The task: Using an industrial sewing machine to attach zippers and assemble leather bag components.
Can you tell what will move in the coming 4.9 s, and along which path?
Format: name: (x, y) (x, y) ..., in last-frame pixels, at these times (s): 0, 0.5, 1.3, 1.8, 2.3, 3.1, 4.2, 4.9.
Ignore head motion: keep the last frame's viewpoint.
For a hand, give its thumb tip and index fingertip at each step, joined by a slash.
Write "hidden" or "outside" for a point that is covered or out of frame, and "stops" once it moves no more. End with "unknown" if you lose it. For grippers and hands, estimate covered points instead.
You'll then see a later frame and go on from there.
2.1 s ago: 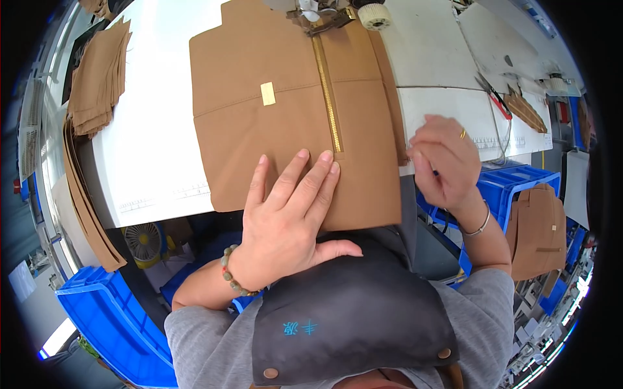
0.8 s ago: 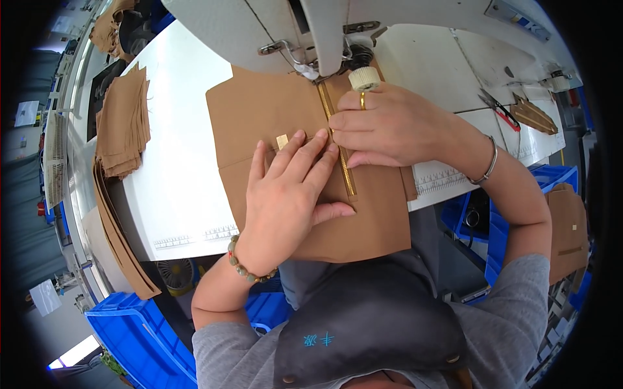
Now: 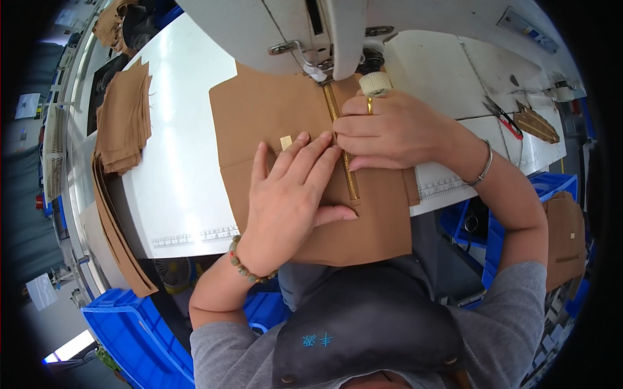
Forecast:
brown bag panel with gold zipper: (311, 148) (311, 147) (303, 109) (303, 101) (302, 96) (292, 76) (289, 70) (286, 64)
left hand: (346, 215)/(333, 147) (348, 213)/(337, 146) (339, 167)/(322, 100) (337, 161)/(321, 99) (336, 172)/(327, 131) (333, 142)/(324, 105) (338, 151)/(323, 108) (334, 134)/(320, 96)
right hand: (354, 168)/(346, 146) (366, 190)/(353, 146) (354, 153)/(340, 109) (354, 158)/(343, 117) (356, 164)/(351, 138) (349, 134)/(340, 108) (347, 133)/(345, 114) (353, 123)/(339, 98)

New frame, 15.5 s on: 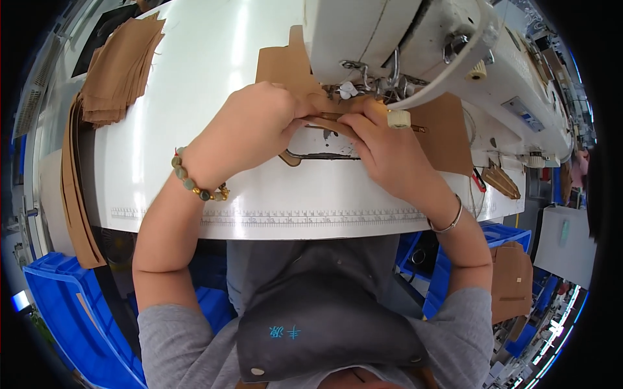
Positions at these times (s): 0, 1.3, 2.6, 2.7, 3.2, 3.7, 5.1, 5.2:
brown bag panel with gold zipper: (375, 109) (379, 96) (383, 109) (381, 107) (379, 110) (376, 105) (381, 105) (384, 106)
left hand: (295, 121)/(310, 113) (306, 80)/(312, 68) (322, 142)/(329, 112) (323, 139)/(331, 109) (329, 137)/(333, 107) (332, 137)/(334, 108) (328, 138)/(333, 109) (325, 138)/(332, 109)
right hand: (350, 143)/(344, 126) (345, 131)/(341, 115) (352, 181)/(352, 112) (352, 179)/(352, 107) unknown

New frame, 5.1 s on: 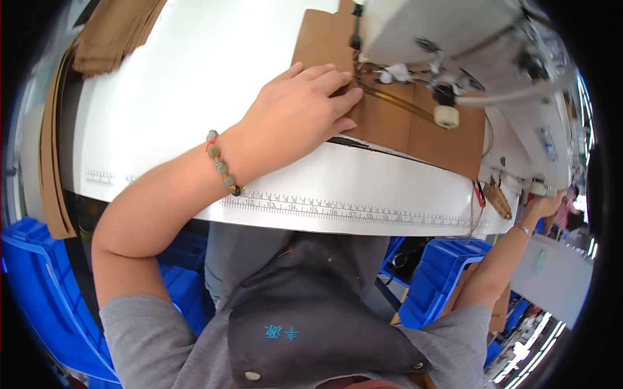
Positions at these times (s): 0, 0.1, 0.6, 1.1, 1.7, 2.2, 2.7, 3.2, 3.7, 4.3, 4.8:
brown bag panel with gold zipper: (409, 102) (410, 104) (413, 102) (415, 99) (412, 98) (416, 97) (417, 96) (417, 95) (400, 152) (374, 159) (373, 161)
left hand: (346, 125)/(357, 96) (343, 123)/(356, 94) (339, 126)/(348, 98) (339, 120)/(352, 96) (337, 125)/(343, 101) (338, 120)/(344, 99) (340, 114)/(344, 94) (341, 112)/(343, 94) (330, 112)/(337, 89) (324, 144)/(339, 95) (330, 151)/(344, 100)

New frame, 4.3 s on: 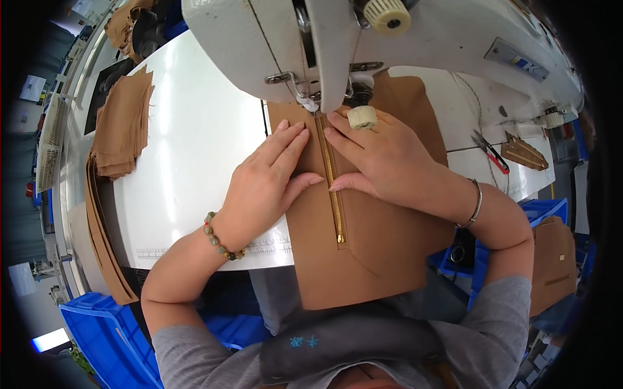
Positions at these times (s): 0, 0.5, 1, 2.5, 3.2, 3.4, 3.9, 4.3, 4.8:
left hand: (312, 178)/(305, 131) (319, 183)/(311, 133) (321, 186)/(313, 134) (321, 179)/(313, 130) (300, 175)/(308, 145) (279, 205)/(278, 180) (326, 243)/(330, 233) (326, 235)/(332, 227) (335, 251)/(338, 234)
right hand: (335, 186)/(331, 132) (336, 187)/(331, 132) (342, 182)/(351, 135) (340, 187)/(340, 127) (351, 275)/(341, 238) (361, 265)/(343, 236) (382, 257)/(358, 225) (389, 255)/(366, 221) (413, 248)/(386, 215)

